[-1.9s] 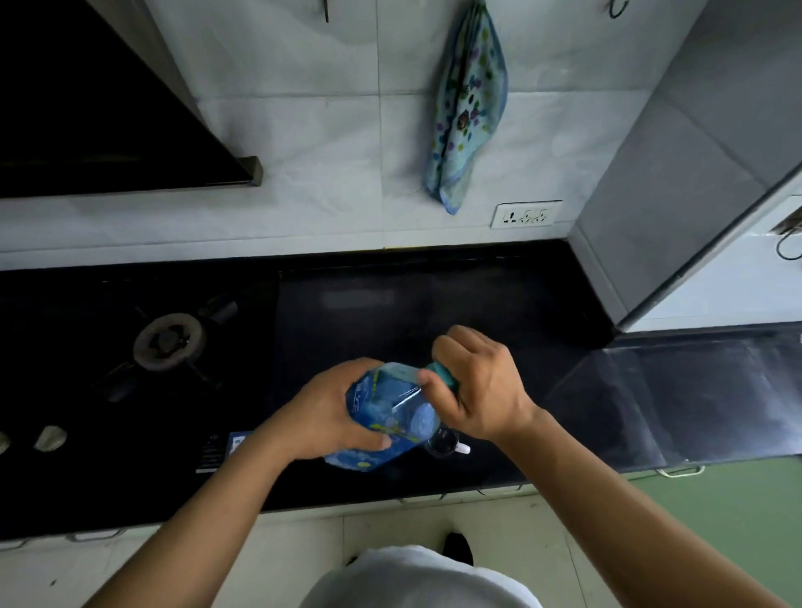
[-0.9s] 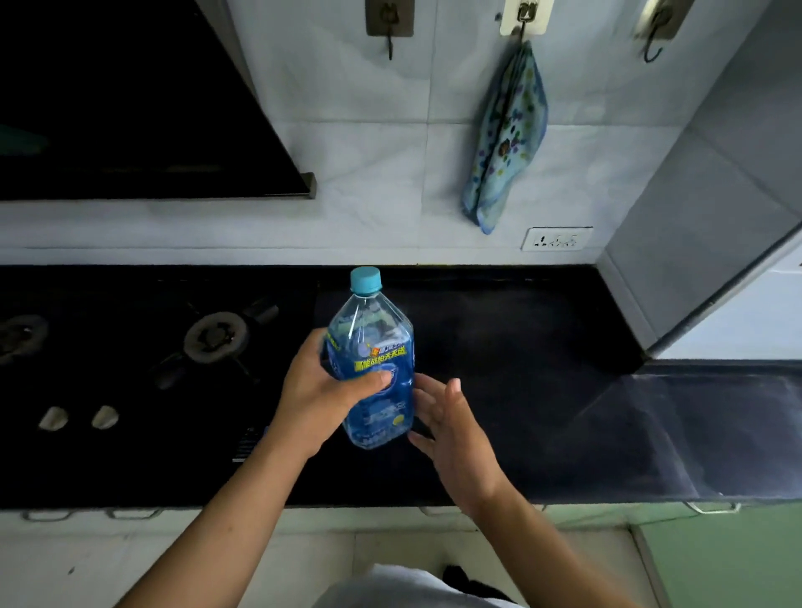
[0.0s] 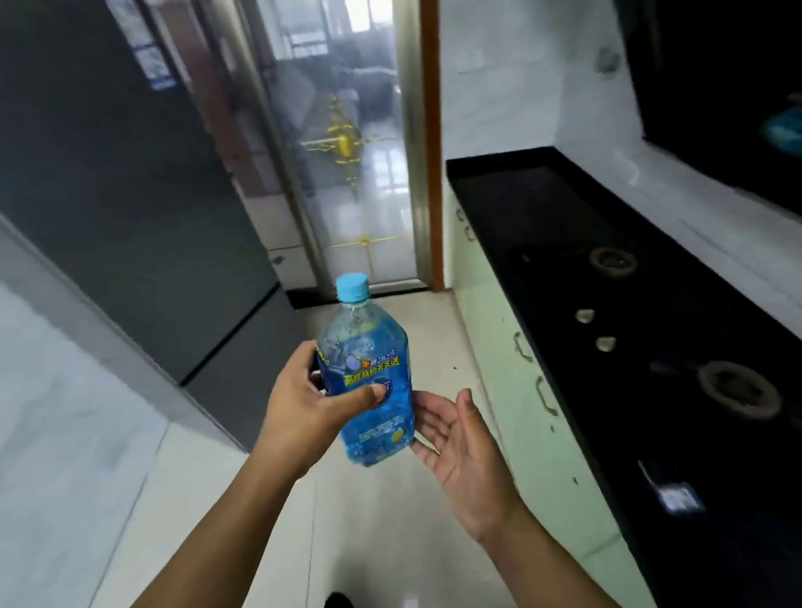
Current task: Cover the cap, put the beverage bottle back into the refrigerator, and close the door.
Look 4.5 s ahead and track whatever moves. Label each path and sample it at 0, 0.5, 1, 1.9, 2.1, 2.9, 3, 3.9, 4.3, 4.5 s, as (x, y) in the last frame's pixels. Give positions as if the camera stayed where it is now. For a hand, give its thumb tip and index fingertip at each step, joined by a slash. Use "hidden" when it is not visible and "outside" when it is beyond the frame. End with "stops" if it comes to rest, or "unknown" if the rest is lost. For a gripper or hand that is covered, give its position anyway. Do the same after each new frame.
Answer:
blue beverage bottle: (367, 374) (139, 279) (72, 235) outside outside outside outside (64, 172) (100, 157) (110, 160)
light blue bottle cap: (352, 287) (110, 209) (27, 178) outside outside outside outside (37, 113) (68, 104) (76, 110)
dark gray refrigerator door: (132, 201) (132, 201) (132, 201) (178, 195) (189, 194) (211, 206) (215, 211) (343, 189) (350, 164) (336, 161)
left hand: (385, 394)/(353, 351) (145, 281)/(118, 263) (76, 222)/(39, 219) outside outside outside outside (69, 174)/(58, 160) (102, 154)/(82, 142) (114, 156)/(93, 147)
right hand: (455, 391)/(406, 397) (202, 269)/(183, 294) (137, 212)/(111, 243) outside outside outside outside/(6, 197) (110, 102)/(127, 82) (142, 84)/(142, 78) (150, 76)/(150, 77)

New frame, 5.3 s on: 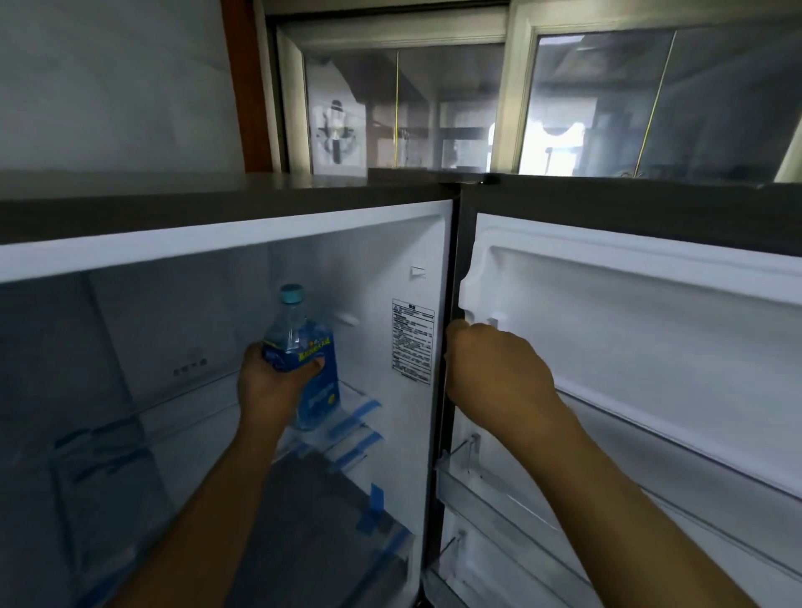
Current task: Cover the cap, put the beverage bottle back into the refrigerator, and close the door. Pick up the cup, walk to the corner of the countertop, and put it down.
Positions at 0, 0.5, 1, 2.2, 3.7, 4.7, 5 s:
blue beverage bottle: (305, 361) (312, 356) (326, 349) (264, 600) hidden hidden hidden
light blue bottle cap: (292, 293) (306, 304) (314, 302) (251, 481) hidden hidden hidden
dark gray refrigerator door: (633, 407) (627, 394) (671, 421) hidden outside hidden hidden
left hand: (323, 363)/(286, 348) (330, 360)/(299, 350) (344, 332)/(324, 313) outside/(572, 577) outside unknown
right hand: (472, 356)/(461, 329) (469, 353)/(456, 325) (485, 416)/(478, 388) unknown

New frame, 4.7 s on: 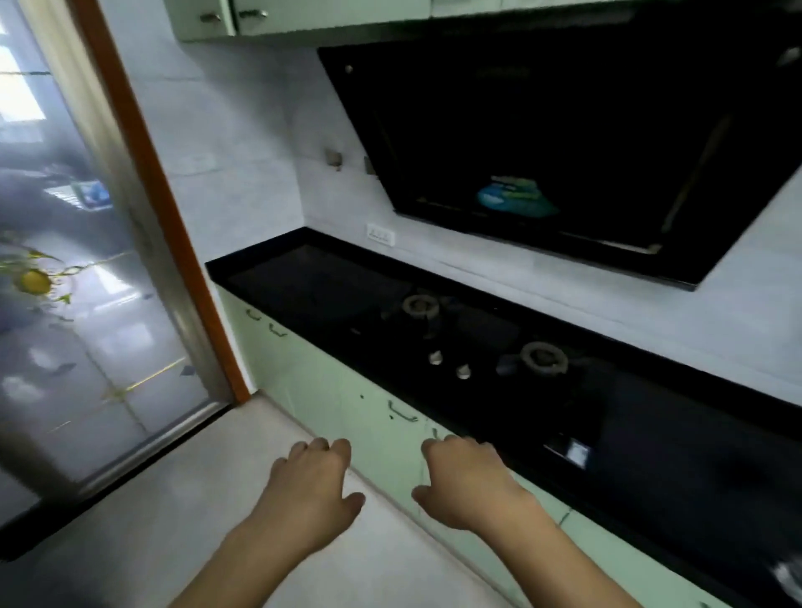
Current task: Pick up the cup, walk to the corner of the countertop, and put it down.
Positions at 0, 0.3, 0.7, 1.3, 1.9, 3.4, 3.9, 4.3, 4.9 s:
small glass cup with handle: (789, 577) (789, 577) (789, 577) (789, 577) outside (477, 409) (378, 346) (331, 301) (294, 278)
left hand: (367, 484)/(350, 459) (557, 454)/(537, 430) (689, 465)/(671, 442) outside outside/(797, 562) (453, 383)/(471, 407) (355, 331)/(372, 352) (313, 288)/(329, 307) (285, 269)/(295, 289)
right hand: (415, 479)/(430, 454) (603, 465)/(612, 451) (770, 508)/(793, 511) outside outside (495, 422)/(498, 428) (391, 351)/(394, 357) (341, 305)/(346, 312) (302, 280)/(304, 286)

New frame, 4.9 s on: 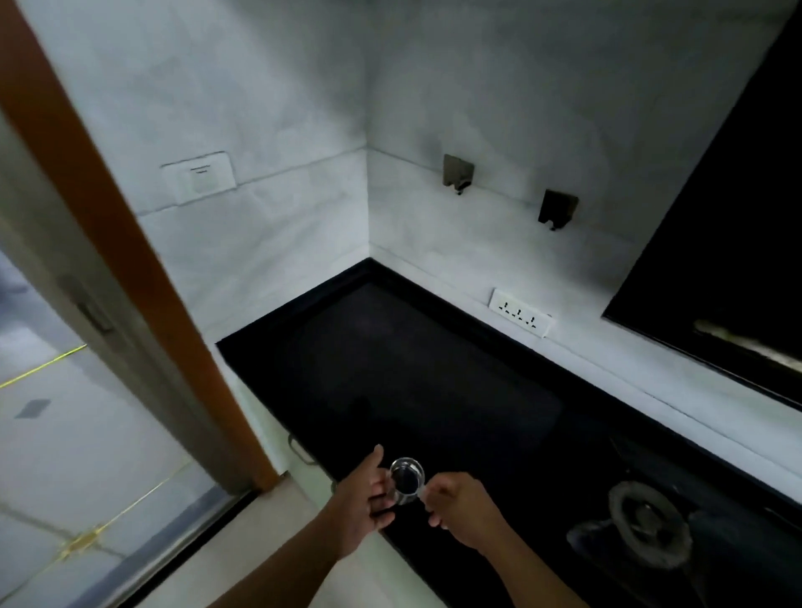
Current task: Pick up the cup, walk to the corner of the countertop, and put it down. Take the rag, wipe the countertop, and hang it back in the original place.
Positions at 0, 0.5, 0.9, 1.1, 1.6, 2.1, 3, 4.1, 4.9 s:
small glass cup with handle: (405, 479) (371, 428) (366, 426) (368, 430) (366, 426) (368, 432) hidden hidden hidden
left hand: (383, 451)/(397, 480) (357, 405)/(366, 433) (356, 405)/(357, 428) (365, 411)/(363, 431) (364, 423)/(359, 437) (420, 495)/(417, 462) outside unknown
right hand: (425, 494)/(429, 510) (389, 442)/(388, 453) (384, 443)/(384, 450) (384, 448)/(384, 460) (384, 443)/(393, 443) (447, 505)/(460, 485) outside unknown

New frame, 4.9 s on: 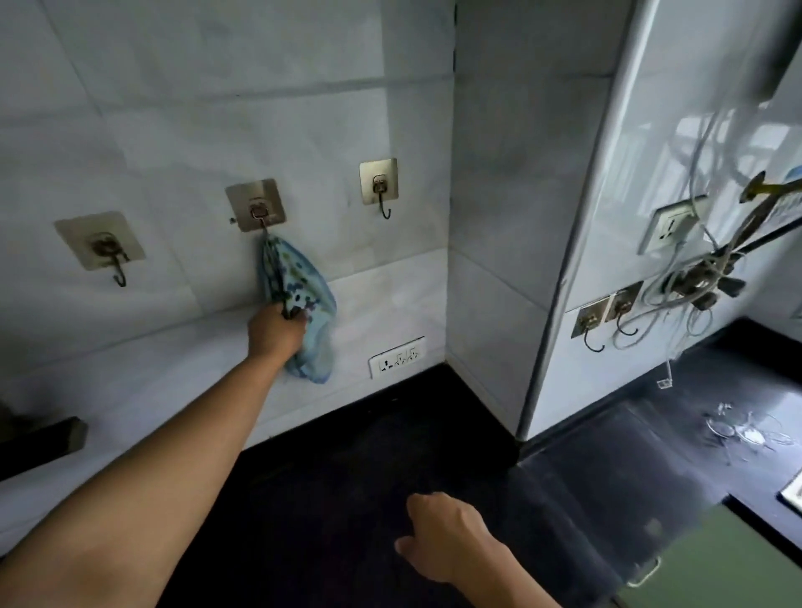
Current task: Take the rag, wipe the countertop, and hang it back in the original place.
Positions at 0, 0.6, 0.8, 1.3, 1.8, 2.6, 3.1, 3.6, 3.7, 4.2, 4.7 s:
light blue patterned rag: (301, 307) (326, 437) (379, 603) outside (444, 596) (405, 506) outside (462, 492) (423, 561) (477, 509) (424, 584)
left hand: (302, 310)/(295, 324) (284, 356)/(270, 387) (361, 578)/(350, 601) outside outside/(422, 586) outside outside outside outside outside outside
right hand: (399, 535)/(417, 519) (400, 524)/(400, 522) (389, 576)/(390, 562) outside/(405, 601) outside/(443, 587) (402, 522)/(404, 487) outside (457, 532)/(471, 517) outside/(426, 585) (489, 545)/(497, 519) outside/(415, 580)

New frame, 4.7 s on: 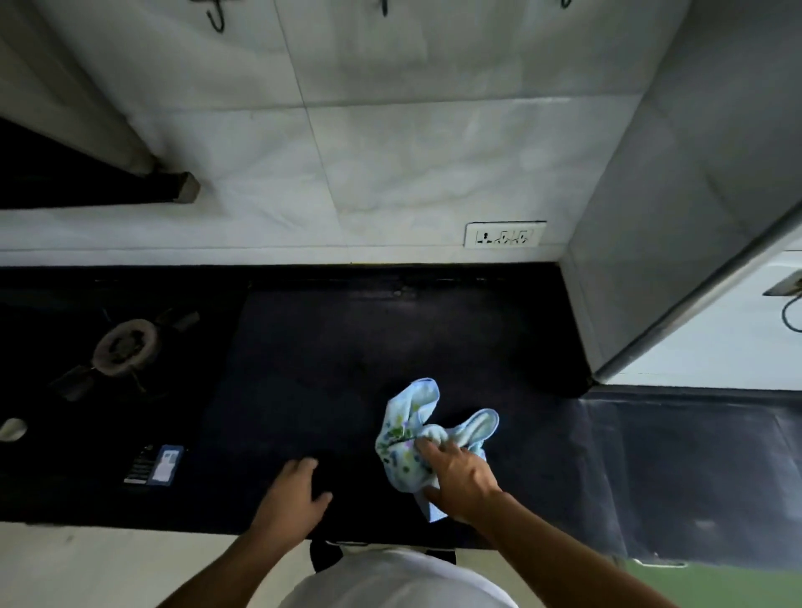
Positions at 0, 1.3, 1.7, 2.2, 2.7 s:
light blue patterned rag: (426, 441) (393, 443) (366, 363) (356, 255) (391, 132)
left hand: (332, 491)/(315, 461) (374, 353)/(370, 359) (309, 286)/(303, 292) (256, 106)/(245, 116) (354, 79)/(358, 94)
right hand: (422, 489)/(420, 435) (424, 411)/(417, 395) (418, 348)/(448, 367) (420, 168)/(437, 184) (405, 64)/(412, 80)

